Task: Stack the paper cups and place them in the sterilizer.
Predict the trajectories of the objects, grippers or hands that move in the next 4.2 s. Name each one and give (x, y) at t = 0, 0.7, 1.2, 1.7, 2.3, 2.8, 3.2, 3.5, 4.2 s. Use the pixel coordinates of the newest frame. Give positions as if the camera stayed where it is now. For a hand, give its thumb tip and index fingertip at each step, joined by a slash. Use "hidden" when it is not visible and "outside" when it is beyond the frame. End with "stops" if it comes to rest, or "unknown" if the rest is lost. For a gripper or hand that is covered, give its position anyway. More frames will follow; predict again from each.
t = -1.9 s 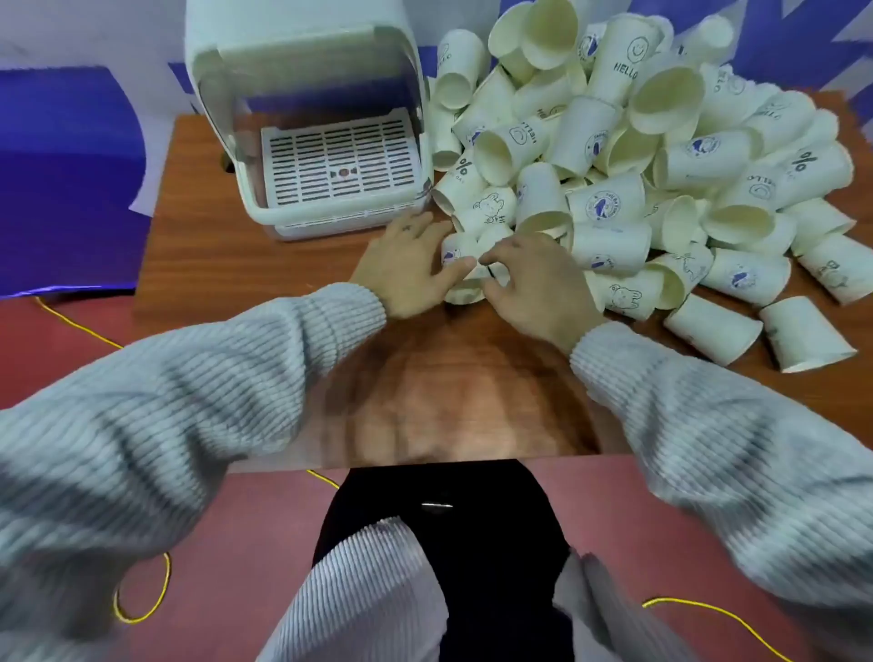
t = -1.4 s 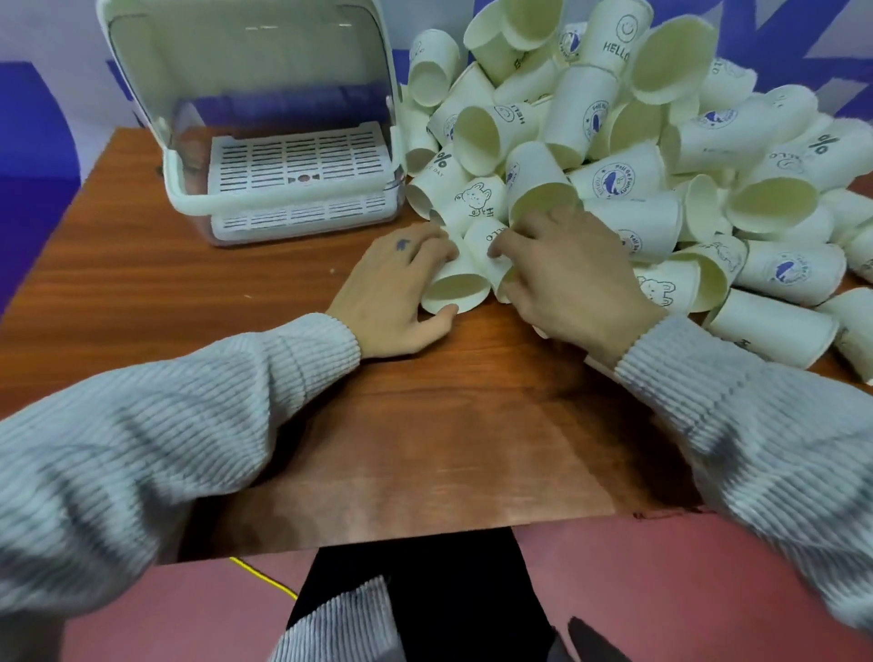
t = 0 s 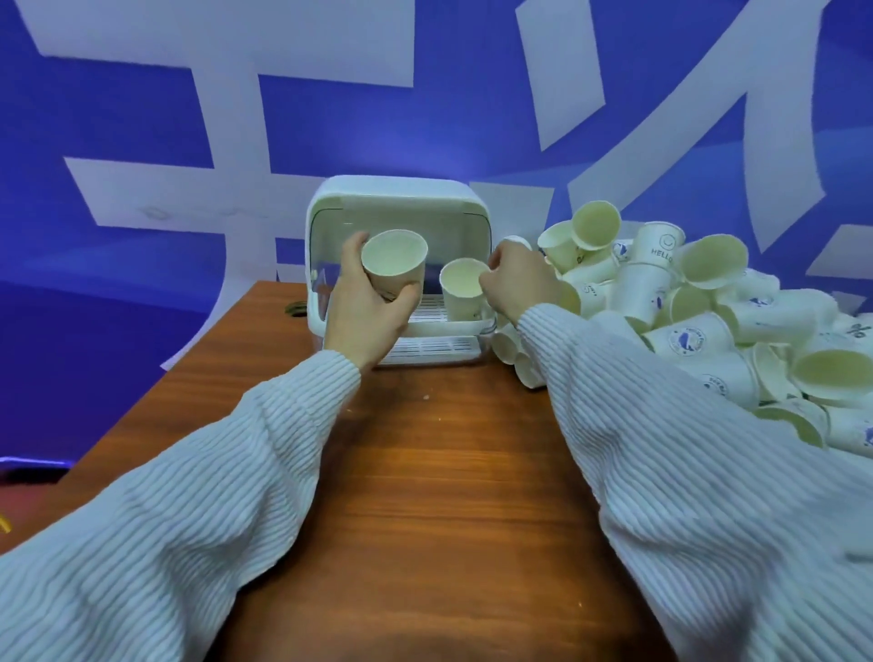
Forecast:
white paper cup with blue logo: (394, 262) (450, 250) (455, 313) stops
white paper cup with dark print: (464, 288) (454, 323) hidden hidden hidden hidden hidden hidden hidden
HELLO smiley paper cup: (674, 462) (674, 462) (674, 462) (674, 462) (691, 457) (640, 465) (655, 457) (659, 444) (501, 335)
percent sign paper cup: outside outside outside outside (735, 498) (749, 506) (748, 501) (722, 494) (574, 390)
left hand: (416, 288)/(370, 235) (463, 265)/(433, 211) (494, 323)/(443, 281) (692, 419)/(661, 379) (711, 491)/(661, 416) (667, 469)/(619, 410) (653, 440)/(640, 439) (654, 442)/(636, 409) (509, 357)/(459, 293)
right hand: (495, 279)/(492, 271) (571, 268)/(564, 270) (591, 303)/(584, 306) (719, 358)/(707, 366) (804, 530)/(862, 538) (850, 539)/(865, 539) (838, 506)/(863, 519) (801, 487)/(820, 496) (621, 380)/(633, 379)

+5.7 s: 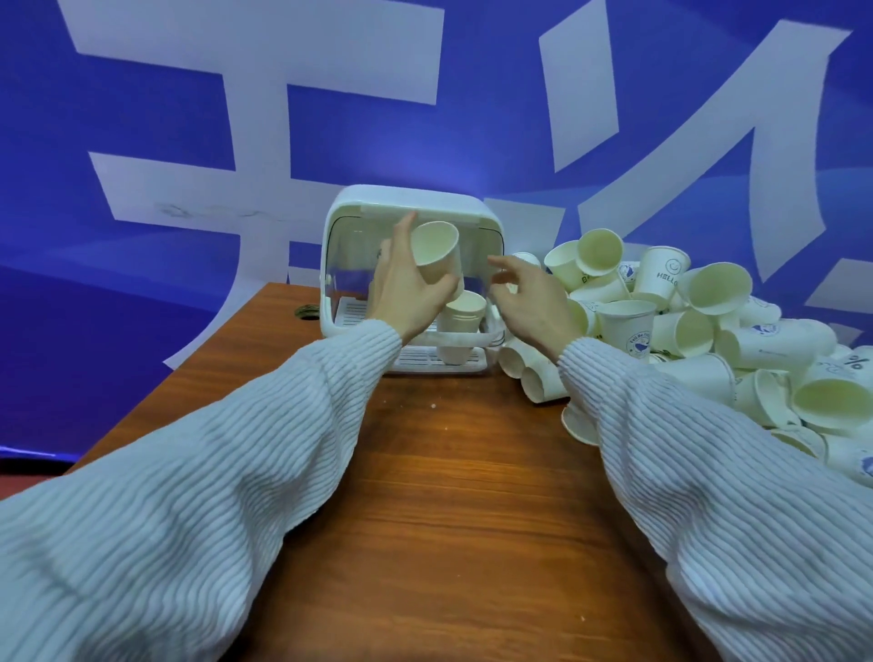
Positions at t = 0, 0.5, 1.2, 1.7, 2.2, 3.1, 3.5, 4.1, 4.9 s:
HELLO smiley paper cup: (436, 255) (469, 312) (469, 312) (469, 312) (469, 312) hidden hidden hidden hidden
paper cup with bear drawing: (854, 573) (854, 573) (854, 573) (791, 574) (707, 395) (472, 279) (457, 302) hidden hidden
white paper cup with blue logo: hidden hidden (678, 428) (682, 433) (586, 324) (412, 247) (439, 249) (476, 303) (476, 303)
left hand: (455, 273)/(416, 214) (499, 317)/(453, 287) (714, 454)/(680, 398) (701, 465)/(678, 395) (607, 341)/(569, 287) (423, 238)/(391, 208) (444, 242)/(421, 206) (500, 324)/(475, 285) (593, 332)/(565, 290)
right hand: (499, 285)/(489, 258) (536, 299)/(523, 283) (737, 412)/(734, 414) (754, 564)/(758, 493) (680, 406)/(713, 353) (470, 296)/(460, 246) (461, 333)/(451, 276) (587, 303)/(596, 243) (629, 326)/(624, 323)

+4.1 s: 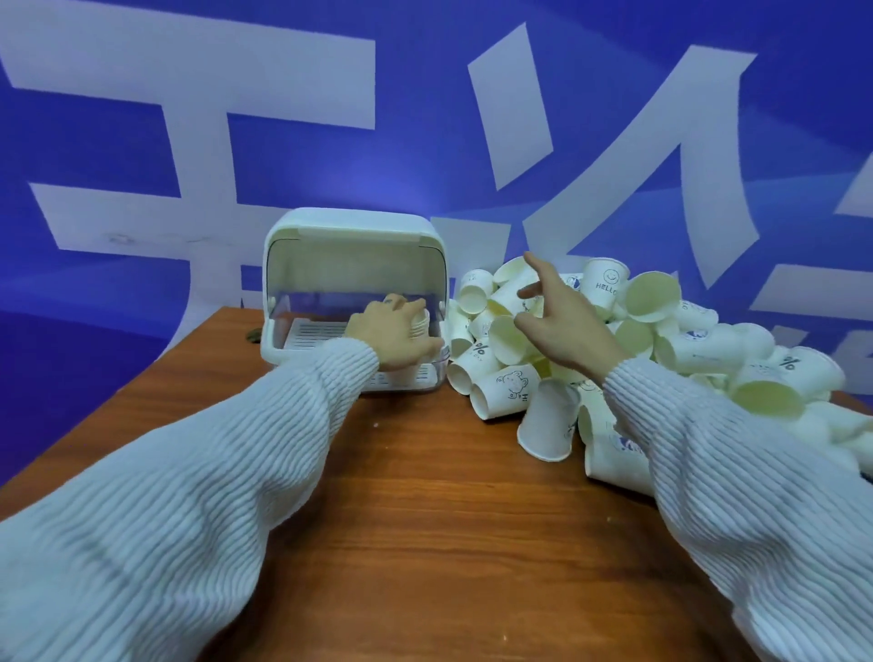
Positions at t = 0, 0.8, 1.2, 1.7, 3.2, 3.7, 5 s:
white paper cup with blue logo: (567, 343) (566, 353) (571, 322) (443, 262) hidden hidden hidden
white paper cup with lettering: (513, 338) (521, 329) (514, 287) (379, 238) (409, 313) (409, 313) hidden
HI bear paper cup: (505, 392) (505, 392) (505, 392) (505, 392) (505, 392) (516, 387) (376, 270)
plain white paper cup: (548, 419) (548, 419) (548, 419) (548, 419) (548, 419) (548, 419) (444, 307)
left hand: (441, 340)/(420, 302) (533, 344)/(508, 304) (518, 299)/(495, 261) (383, 244)/(351, 210) (435, 330)/(417, 297) (518, 390)/(507, 355) (396, 277)/(358, 251)
right hand: (520, 316)/(526, 257) (563, 337)/(561, 334) (589, 305)/(583, 302) (464, 250)/(455, 244) (493, 307)/(484, 289) (549, 375)/(544, 355) (455, 299)/(467, 301)

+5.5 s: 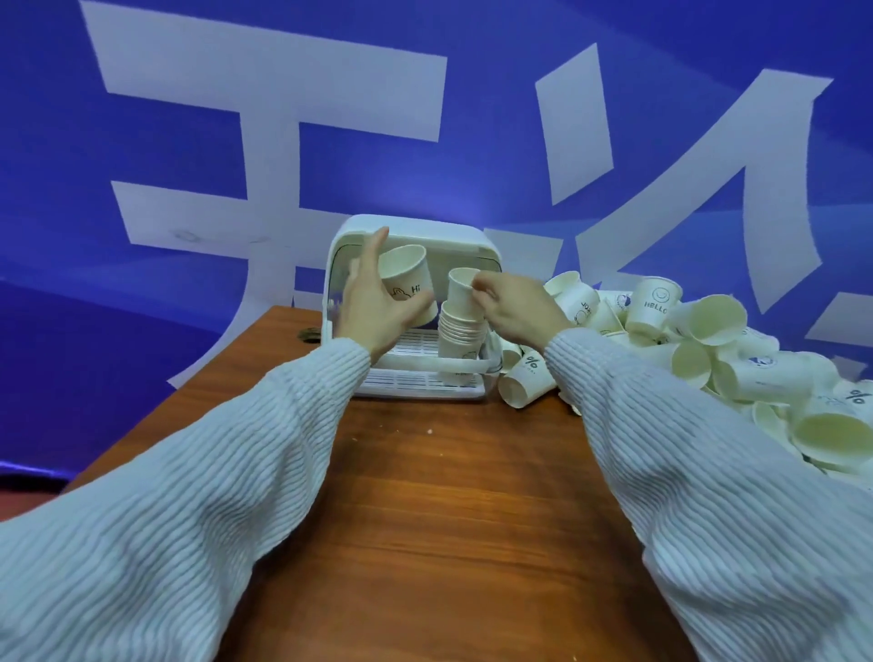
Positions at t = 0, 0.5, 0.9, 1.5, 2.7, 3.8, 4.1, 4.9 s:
HI bear paper cup: (408, 280) (444, 260) (480, 306) (463, 312) (463, 312) hidden hidden hidden
plain white paper cup: (465, 293) (464, 313) hidden hidden hidden hidden hidden hidden
white paper cup with blue logo: (693, 476) (693, 476) (693, 476) (693, 476) (677, 396) (452, 303) (463, 306) hidden
white paper cup with small print: hidden hidden hidden (626, 359) (626, 341) (412, 263) (456, 254) (468, 305)
left hand: (430, 292)/(385, 232) (455, 270)/(423, 226) (486, 315)/(460, 268) (598, 371)/(594, 340) (636, 358)/(600, 311) (432, 278)/(392, 233) (463, 278)/(438, 226) (494, 329)/(471, 281)
right hand: (479, 288)/(480, 301) (487, 298)/(483, 275) (530, 321)/(530, 305) (650, 373)/(636, 370) (720, 405)/(723, 374) (476, 308)/(452, 299) (508, 308)/(494, 292) (619, 348)/(605, 335)

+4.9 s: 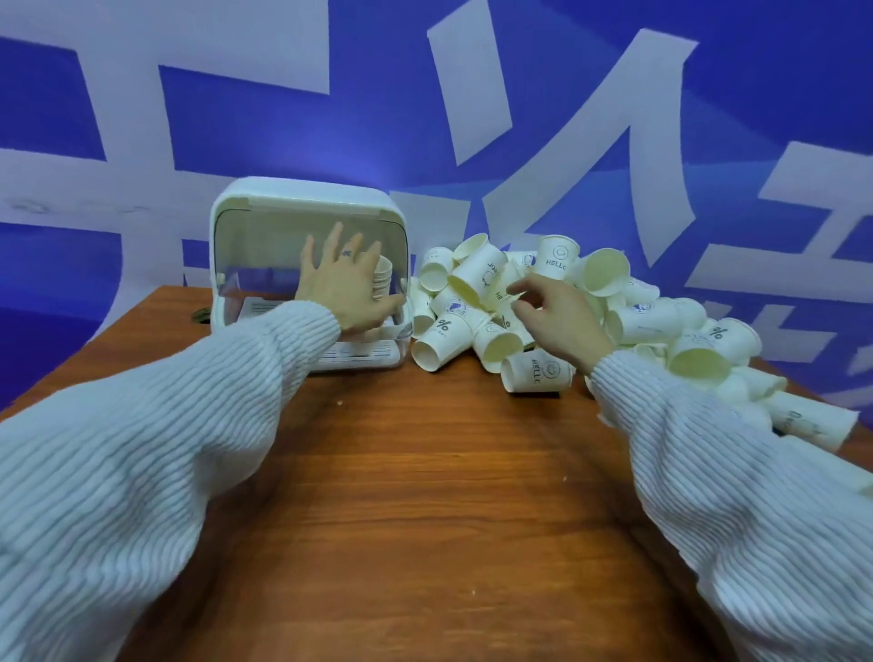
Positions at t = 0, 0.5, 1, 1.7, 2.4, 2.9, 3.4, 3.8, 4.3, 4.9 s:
HELLO smiley paper cup: (537, 371) (537, 374) (544, 381) (377, 222) (355, 219) (353, 261) (370, 264) hidden hidden hidden
percent sign paper cup: (442, 341) (455, 333) (465, 352) (284, 221) (281, 251) (281, 232) (347, 212) (370, 249) (367, 263) (367, 263)
left hand: (401, 293)/(375, 246) (452, 360)/(439, 332) (467, 373)/(441, 322) (300, 240)/(240, 182) (309, 273)/(256, 227) (306, 251)/(259, 216) (362, 242)/(342, 184) (384, 257)/(352, 220) (388, 258)/(367, 241) (479, 372)/(521, 339)
right hand: (519, 304)/(507, 293) (563, 367)/(568, 364) (569, 356)/(572, 345) (404, 218)/(386, 201) (375, 219)/(356, 203) (371, 266)/(342, 253) (406, 278)/(396, 252) (425, 285)/(412, 264) (476, 307)/(468, 286) (579, 349)/(565, 345)

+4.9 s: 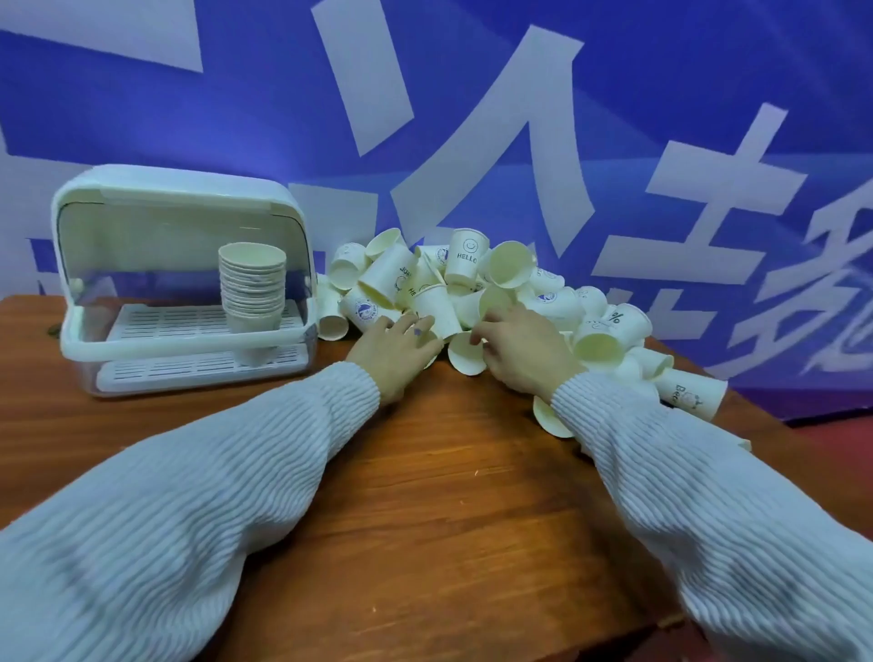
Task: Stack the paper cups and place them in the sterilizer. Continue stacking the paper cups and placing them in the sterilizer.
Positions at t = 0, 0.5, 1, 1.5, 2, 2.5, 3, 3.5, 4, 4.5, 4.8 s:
paper cup with round black drawing: (426, 351) (412, 357) (407, 368) (359, 366) (342, 343) (240, 258) (124, 231) (130, 215) (249, 240) (248, 249) (247, 255)
white paper cup with small print: (436, 310) (436, 310) (428, 335) (403, 345) (428, 367) (375, 258) (235, 217) (230, 258) hidden hidden hidden
left hand: (392, 371)/(432, 334) (376, 370)/(422, 337) (378, 379)/(404, 338) (356, 389)/(359, 322) (346, 356)/(324, 286) (271, 275)/(200, 209) (171, 246)/(83, 188) (168, 229)/(86, 176) (264, 246)/(227, 215) (291, 285)/(276, 253) (376, 356)/(373, 315)
right hand: (487, 342)/(475, 338) (435, 311)/(417, 283) (451, 326)/(437, 319) (409, 347)/(390, 324) (417, 344)/(421, 341) (406, 241)/(399, 240) (257, 212)/(252, 210) (263, 263)/(233, 256) (315, 260)/(299, 244) (391, 283)/(377, 267) (420, 344)/(411, 334)

